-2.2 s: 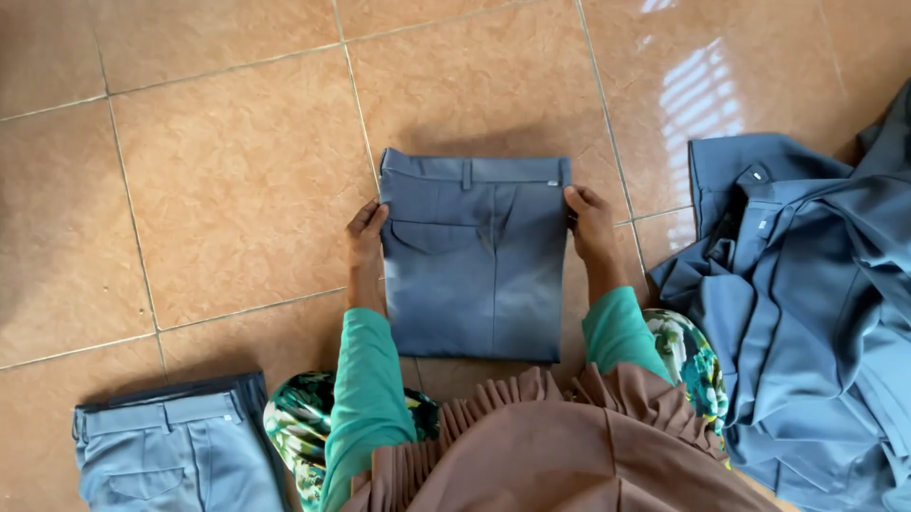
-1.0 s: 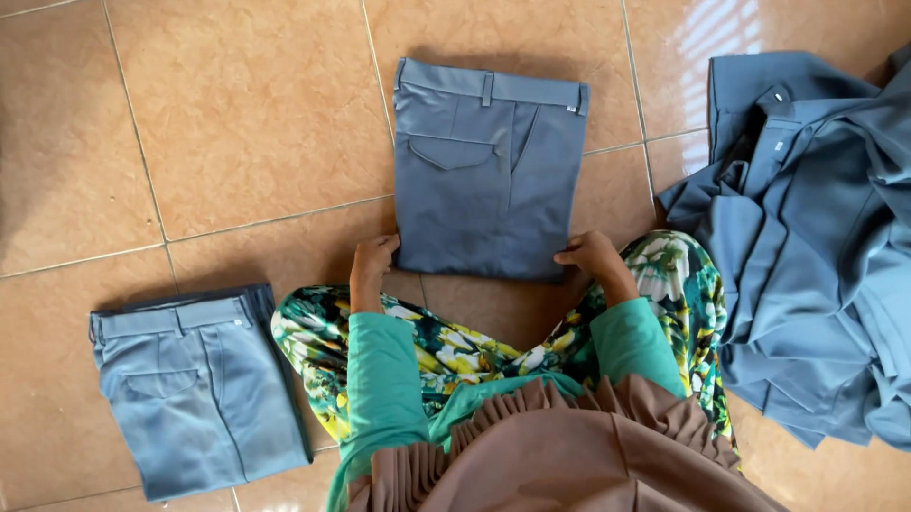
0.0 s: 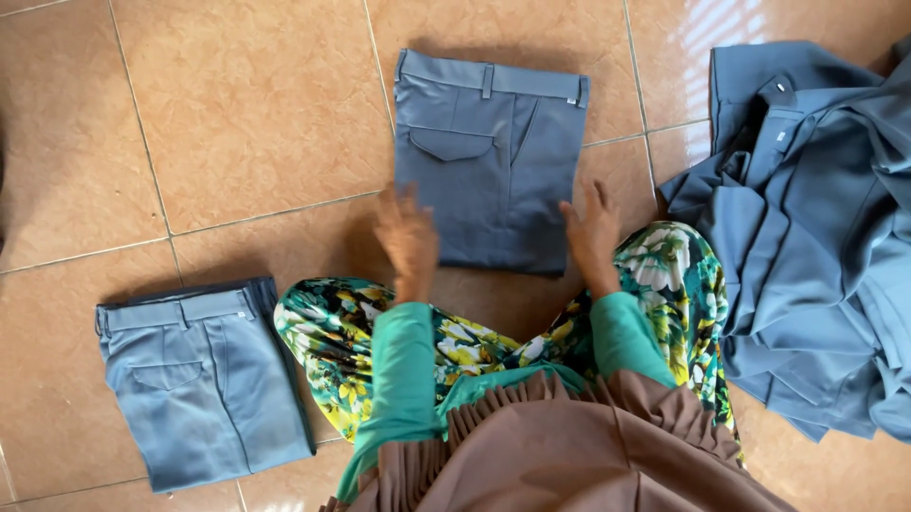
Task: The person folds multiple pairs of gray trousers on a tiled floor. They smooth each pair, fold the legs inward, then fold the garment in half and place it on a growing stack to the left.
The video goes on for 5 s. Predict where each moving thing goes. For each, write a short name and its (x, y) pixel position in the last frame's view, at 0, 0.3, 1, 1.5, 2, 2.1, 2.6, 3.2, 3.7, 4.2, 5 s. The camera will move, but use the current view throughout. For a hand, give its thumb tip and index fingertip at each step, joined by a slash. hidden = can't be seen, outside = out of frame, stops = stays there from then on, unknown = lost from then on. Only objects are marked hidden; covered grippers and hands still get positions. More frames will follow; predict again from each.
blue-gray trousers: (488, 164) (488, 164) (488, 164) (494, 161) (494, 162) (494, 164) (490, 169) (480, 180) (308, 250) (181, 393) (183, 397)
left hand: (433, 214)/(401, 190) (501, 219)/(496, 187) (446, 184)/(439, 156) (406, 253)/(398, 252) (404, 249)/(399, 251) (401, 248)/(395, 255) (463, 260)/(428, 266) (478, 257)/(451, 252) (253, 338)/(234, 316) (186, 480)/(165, 485) (236, 466)/(176, 494)
right hand: (564, 201)/(587, 174) (521, 206)/(539, 178) (540, 176)/(558, 150) (567, 230)/(571, 220) (571, 251)/(572, 245) (576, 250)/(575, 247) (553, 252)/(566, 250) (574, 177)/(569, 182) (366, 124)/(366, 100) (211, 302)/(210, 273) (235, 305)/(203, 293)

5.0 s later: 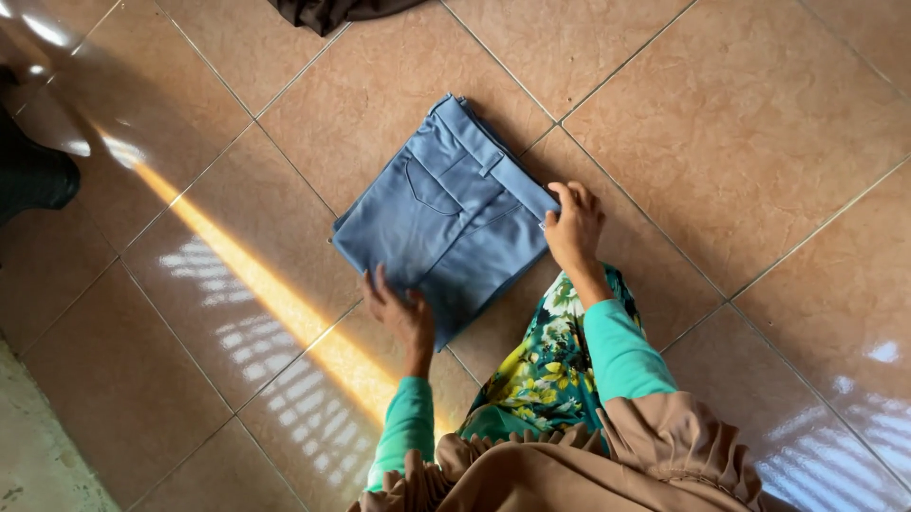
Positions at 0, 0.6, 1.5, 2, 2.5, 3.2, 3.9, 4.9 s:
left hand: (414, 294)/(379, 265) (513, 230)/(500, 202) (621, 229)/(614, 192) (805, 375)/(819, 338) (847, 430)/(867, 396) outside outside (887, 480)/(858, 472)
right hand: (550, 215)/(551, 187) (518, 229)/(522, 194) (644, 239)/(673, 210) (813, 399)/(866, 403) (863, 455)/outside outside outside outside

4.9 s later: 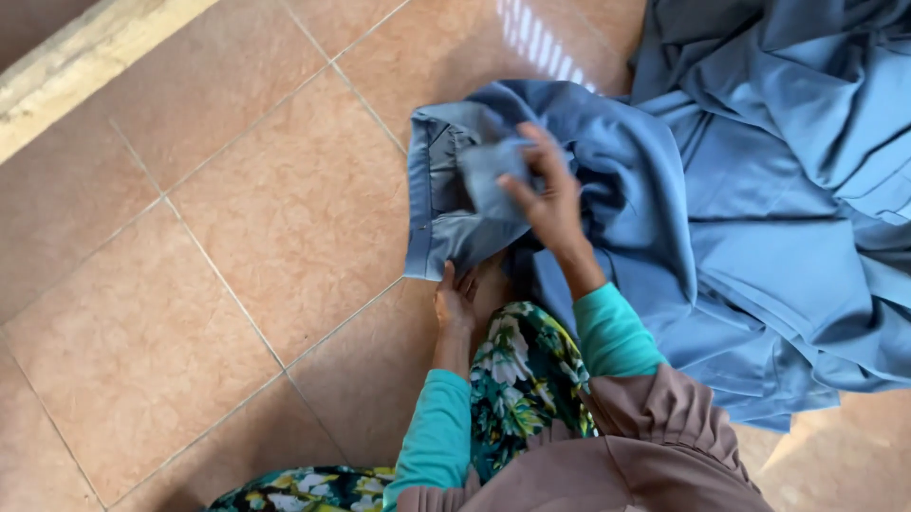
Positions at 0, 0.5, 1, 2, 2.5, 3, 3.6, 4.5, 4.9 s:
blue-gray trousers: (584, 178) (541, 195) (460, 240) (365, 300) (324, 329) (290, 348) (261, 364) (270, 356) (252, 371)
left hand: (449, 262)/(459, 263) (413, 280)/(410, 286) (338, 344)/(345, 339) (290, 373)/(323, 354) (212, 435)/(232, 409) (209, 447)/(230, 418) (207, 432)/(227, 401) (386, 381)/(387, 380) (363, 390)/(378, 392)
right hand: (505, 178)/(532, 124) (452, 278)/(418, 244) (381, 336)/(342, 315) (359, 371)/(331, 347) (366, 373)/(316, 356) (347, 379)/(306, 364) (402, 382)/(365, 356) (449, 299)/(468, 275) (409, 318)/(429, 276)

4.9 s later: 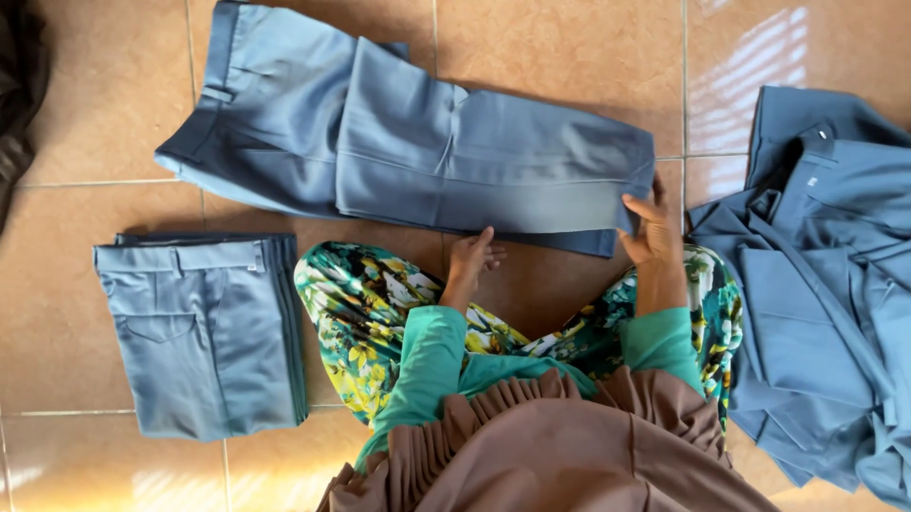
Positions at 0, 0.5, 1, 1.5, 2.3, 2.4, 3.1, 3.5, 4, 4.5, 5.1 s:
left hand: (497, 228)/(493, 241) (438, 225)/(438, 234) (433, 215)/(429, 219) (423, 219)/(418, 220) (465, 129)/(466, 98) (439, 105)/(440, 74) (475, 102)/(473, 67) (528, 190)/(531, 162) (532, 200)/(532, 172) (534, 161)/(539, 132) (541, 161)/(543, 131)
right hand: (618, 190)/(647, 167) (615, 208)/(630, 205) (630, 210)/(634, 207) (628, 202)/(629, 205) (555, 162)/(570, 138) (552, 162)/(569, 136) (606, 146)/(626, 123) (561, 189)/(577, 163) (530, 196)/(540, 170) (538, 157)/(546, 131) (548, 163)/(558, 136)

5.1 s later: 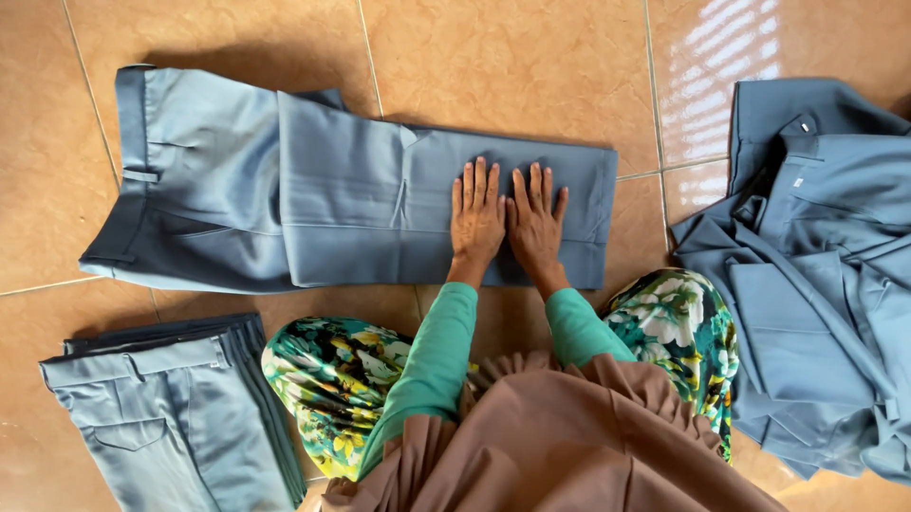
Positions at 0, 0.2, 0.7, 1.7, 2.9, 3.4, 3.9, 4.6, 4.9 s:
blue-gray trousers: (349, 196) (349, 196) (349, 196) (349, 196) (464, 223) (413, 207) (396, 197) stops
left hand: (501, 193)/(498, 163) (480, 194)/(473, 163) (481, 214)/(473, 186) (467, 208)/(465, 181) (605, 242)/(594, 215) (505, 192)/(517, 190) (437, 217)/(415, 201) (458, 209)/(439, 181) (465, 206)/(457, 176)
right hand: (507, 197)/(515, 167) (531, 200)/(540, 172) (514, 211)/(520, 182) (521, 208)/(529, 177) (772, 231)/(772, 192) (511, 207)/(519, 187) (461, 220)/(461, 193) (541, 203)/(556, 176) (530, 205)/(540, 176)

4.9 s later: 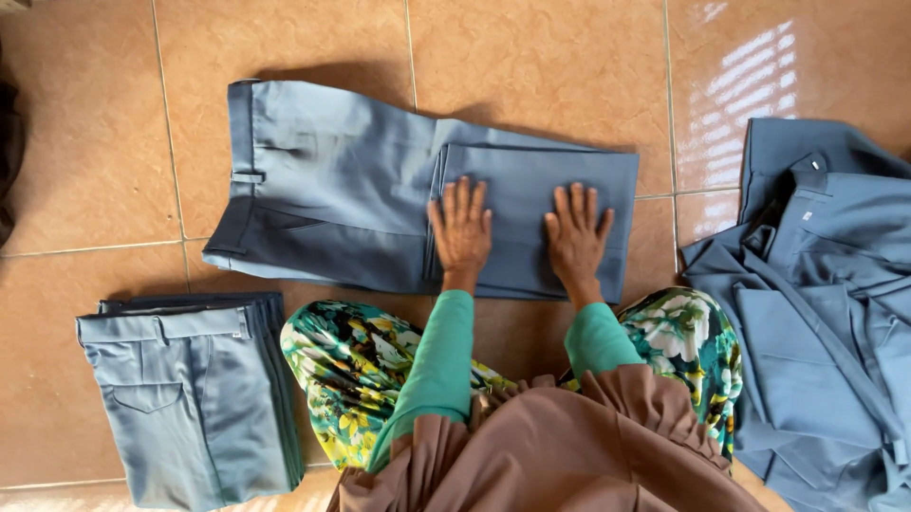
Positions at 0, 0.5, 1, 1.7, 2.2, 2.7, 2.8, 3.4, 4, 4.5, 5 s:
blue-gray trousers: (423, 198) (423, 198) (423, 198) (423, 198) (447, 211) (570, 229) (548, 213) (511, 209) (505, 204) (498, 207) (500, 213)
left hand: (487, 211)/(482, 182) (481, 178)/(474, 146) (503, 212)/(500, 184) (472, 248)/(458, 221) (484, 254)/(462, 227) (606, 286)/(610, 256) (579, 266)/(586, 238) (452, 201)/(449, 204) (399, 218)/(398, 205) (501, 234)/(502, 201) (478, 233)/(455, 207)
right hand: (549, 214)/(560, 187) (562, 182)/(576, 154) (567, 223)/(582, 197) (593, 235)/(610, 213) (647, 245)/(652, 220) (676, 213)/(704, 172) (630, 209)/(650, 176) (437, 231)/(452, 188) (540, 216)/(539, 202) (507, 231)/(510, 205) (522, 218)/(517, 195)

